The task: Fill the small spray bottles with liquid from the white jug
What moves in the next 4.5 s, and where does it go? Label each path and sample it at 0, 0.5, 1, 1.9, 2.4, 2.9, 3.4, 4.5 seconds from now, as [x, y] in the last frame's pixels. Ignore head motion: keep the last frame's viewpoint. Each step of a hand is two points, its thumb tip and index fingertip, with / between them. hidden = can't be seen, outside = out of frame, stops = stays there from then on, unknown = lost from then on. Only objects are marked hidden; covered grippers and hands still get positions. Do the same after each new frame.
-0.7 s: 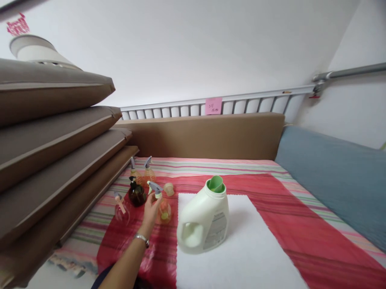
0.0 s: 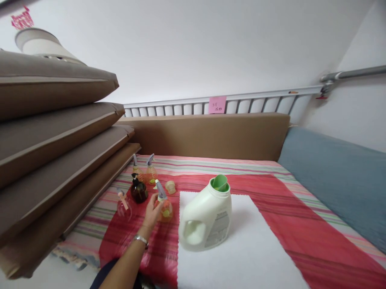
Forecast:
translucent yellow spray bottle: [166, 210] [164, 211] [161, 207] [161, 203] [163, 203] [164, 204] [162, 204] [167, 204]
grey and pale green trigger spray head: [160, 190] [159, 193] [159, 190] [157, 196] [161, 195] [164, 197] [156, 198] [160, 189]
left hand: [165, 200]/[163, 196] [163, 203]/[161, 198] [163, 204]/[162, 196] [163, 200]/[163, 196] [166, 202]/[164, 194] [166, 203]/[164, 194] [165, 201]/[165, 193] [173, 209]/[166, 196]

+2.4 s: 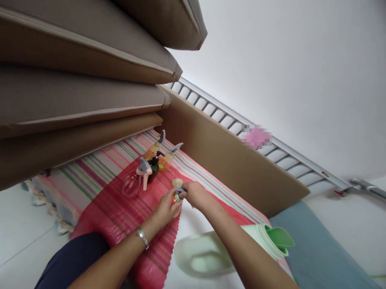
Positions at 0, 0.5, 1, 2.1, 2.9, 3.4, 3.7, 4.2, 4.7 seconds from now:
grey and pale green trigger spray head: [180, 193] [179, 196] [181, 197] [179, 185] [181, 184] [185, 186] stops
left hand: [179, 202]/[180, 192] [178, 203]/[180, 193] [180, 202]/[182, 193] [181, 212]/[178, 194] [181, 211]/[178, 195] [181, 212]/[178, 195] [180, 211]/[178, 195] [183, 211]/[180, 194] [182, 199]/[181, 195]
right hand: [177, 194]/[182, 194] [179, 190]/[176, 184] [181, 195]/[175, 191] [176, 190]/[183, 195] [185, 191]/[184, 189] [183, 193]/[185, 192] [180, 191]/[182, 193] stops

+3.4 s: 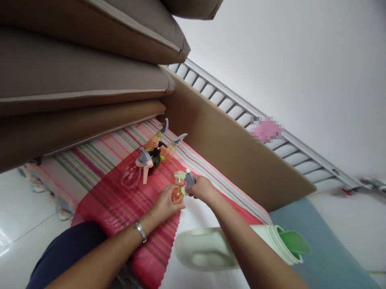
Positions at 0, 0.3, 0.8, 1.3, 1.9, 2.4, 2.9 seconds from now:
translucent yellow spray bottle: [177, 196] [177, 196] [178, 198] [178, 196] [178, 205] [173, 199] [173, 199]
grey and pale green trigger spray head: [188, 180] [188, 181] [188, 182] [185, 180] [185, 183] [181, 180] [181, 177]
left hand: [183, 206]/[180, 188] [182, 204]/[180, 188] [185, 206]/[183, 188] [184, 193]/[184, 189] [182, 192]/[186, 189] [179, 188]/[179, 186] [182, 191]/[179, 183]
right hand: [185, 187]/[187, 186] [182, 185]/[185, 187] [181, 188]/[183, 189] [181, 189]/[183, 189] [169, 264]/[174, 235] [164, 202]/[182, 192] [163, 200]/[180, 188]

